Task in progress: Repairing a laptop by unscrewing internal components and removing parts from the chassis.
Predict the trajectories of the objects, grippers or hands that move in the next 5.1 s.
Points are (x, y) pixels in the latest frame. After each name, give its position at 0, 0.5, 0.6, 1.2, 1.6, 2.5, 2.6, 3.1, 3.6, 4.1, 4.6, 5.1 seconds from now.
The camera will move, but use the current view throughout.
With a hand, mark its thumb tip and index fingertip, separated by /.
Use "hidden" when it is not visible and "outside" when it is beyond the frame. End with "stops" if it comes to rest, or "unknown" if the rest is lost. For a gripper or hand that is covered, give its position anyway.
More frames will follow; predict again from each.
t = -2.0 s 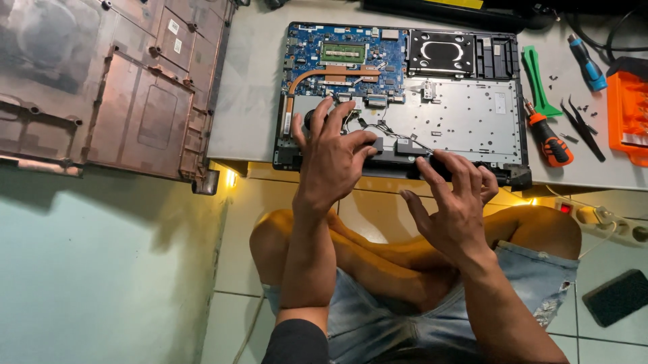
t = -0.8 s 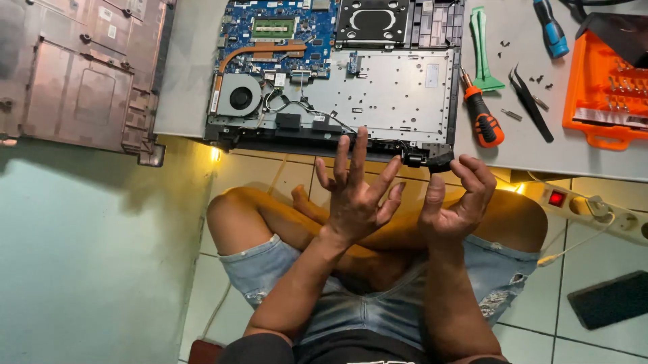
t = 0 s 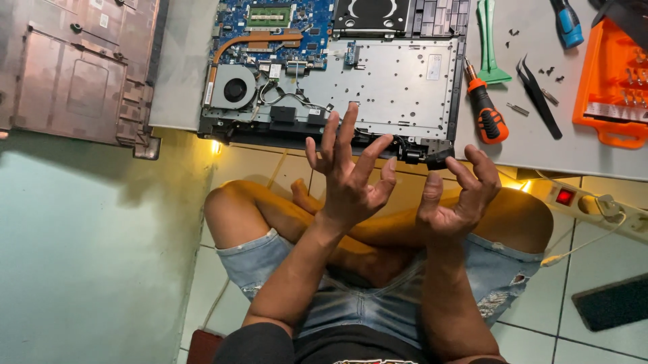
left hand: (394, 160)/(392, 139) (396, 153)/(392, 134) (397, 154)/(397, 139) (393, 139)/(388, 135) (394, 131)/(393, 134) (392, 135)/(391, 131) (395, 135)/(395, 130) (391, 129)/(390, 131) stops
right hand: (435, 171)/(448, 159) (436, 169)/(448, 159) (436, 168)/(448, 159) (436, 164)/(448, 157) (437, 162)/(449, 155) (436, 162)/(446, 156) (437, 162)/(447, 156) (435, 161)/(447, 155) (428, 162)/(441, 154) (428, 162)/(441, 152) (411, 156)/(431, 147) (400, 152)/(407, 145)

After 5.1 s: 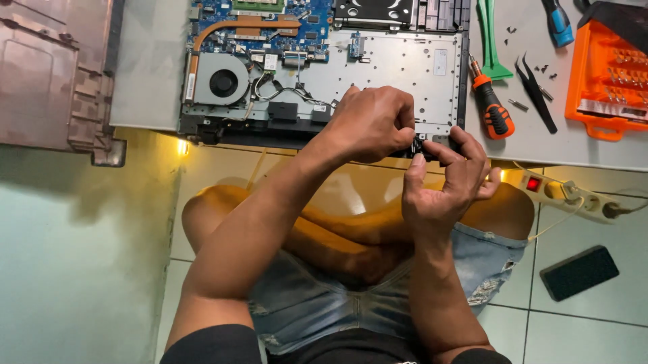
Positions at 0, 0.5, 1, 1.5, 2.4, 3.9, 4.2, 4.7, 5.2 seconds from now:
open laptop with exposed motherboard: (326, 60) (326, 60) (326, 60) (326, 60) (326, 60) (347, 65) (343, 66) (327, 59) (342, 61)
left hand: (409, 131)/(405, 137) (409, 131)/(404, 137) (412, 134)/(406, 138) (400, 128)/(406, 137) (412, 132)/(408, 135) (186, 156)/(166, 141) (192, 135)/(173, 118) (180, 125)/(174, 116) (189, 126)/(183, 120)
right hand: (417, 155)/(425, 148) (417, 156)/(425, 149) (431, 150)/(432, 147) (427, 150)/(433, 153) (435, 147)/(438, 153) (439, 134)/(443, 132) (445, 144)/(456, 131) (457, 161)/(461, 142) (427, 173)/(449, 143)

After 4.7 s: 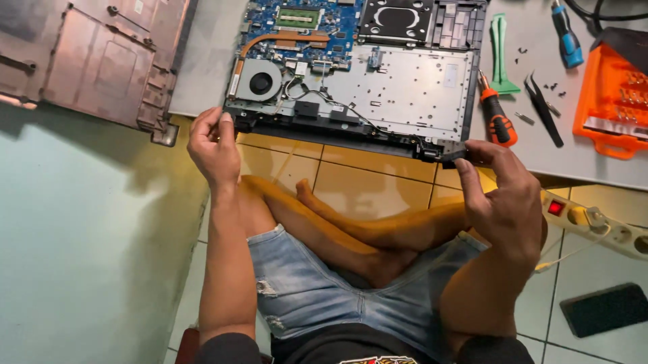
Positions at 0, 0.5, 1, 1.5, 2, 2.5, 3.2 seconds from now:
open laptop with exposed motherboard: (356, 71) (366, 73) (383, 75) stops
left hand: (224, 117)/(220, 109) (231, 118)/(227, 112) (249, 126)/(234, 106) (255, 114)/(226, 91) (260, 119)/(234, 85) (260, 119)/(235, 87) (254, 141)/(244, 131)
right hand: (463, 163)/(468, 145) (436, 175)/(458, 147) (466, 168)/(484, 156) (464, 171)/(479, 158) (457, 171)/(470, 163) (456, 172)/(473, 162) (463, 171)/(474, 163)

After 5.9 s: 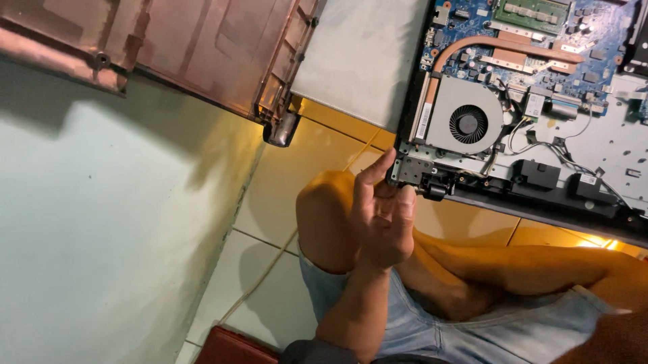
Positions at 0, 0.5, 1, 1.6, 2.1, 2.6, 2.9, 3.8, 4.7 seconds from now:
open laptop with exposed motherboard: (597, 103) (590, 106) (592, 105) (595, 104) (597, 101) (593, 100) (592, 104) (581, 113) (581, 113)
left hand: (402, 192)/(393, 155) (385, 188)/(386, 154) (396, 188)/(389, 155) (396, 186)/(386, 156) (410, 190)/(399, 153) (384, 177)/(378, 134) (379, 173)/(377, 139) (596, 273)/(592, 229) (584, 207)/(570, 158)

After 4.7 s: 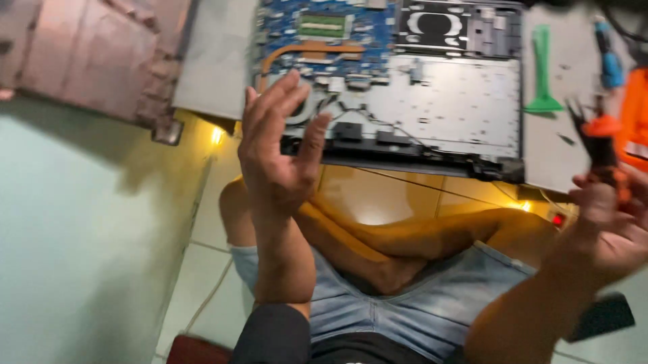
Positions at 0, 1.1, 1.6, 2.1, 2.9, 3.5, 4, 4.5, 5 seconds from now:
orange and black screwdriver: (602, 150) (224, 97) (221, 100) (227, 111) (237, 110) (239, 110) (237, 109) (234, 108) (239, 109)
left hand: (328, 126)/(315, 96) (270, 153)/(263, 126) (263, 151)/(262, 129) (276, 153)/(267, 132) (278, 154)/(269, 132) (280, 155)/(272, 133) (280, 154)/(262, 128) (280, 155)/(271, 132) (281, 155)/(271, 132)
right hand: (597, 179)/(606, 168) (252, 98)/(250, 63) (252, 101)/(243, 74) (254, 115)/(244, 86) (252, 124)/(243, 73) (257, 124)/(240, 71) (256, 119)/(238, 67) (253, 123)/(233, 70) (256, 123)/(238, 65)

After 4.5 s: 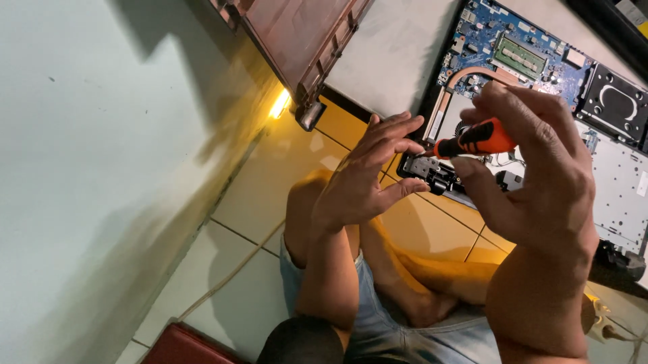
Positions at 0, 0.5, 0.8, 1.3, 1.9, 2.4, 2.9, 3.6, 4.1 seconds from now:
orange and black screwdriver: (472, 142) (476, 143) (477, 143) (470, 145) (463, 145) (469, 151) (452, 145) (466, 152) (470, 140)
left hand: (426, 185)/(422, 155) (427, 185)/(421, 154) (420, 175)/(414, 145) (399, 147)/(400, 149) (409, 170)/(399, 180) (405, 172)/(376, 180) (405, 170)/(391, 182) (404, 171)/(406, 177) (402, 168)/(401, 176)
right hand: (455, 156)/(490, 95) (457, 156)/(497, 91) (459, 156)/(497, 88) (466, 155)/(500, 96) (449, 162)/(480, 110) (449, 163)/(483, 114) (441, 156)/(473, 110) (443, 156)/(478, 126) (441, 157)/(494, 106)

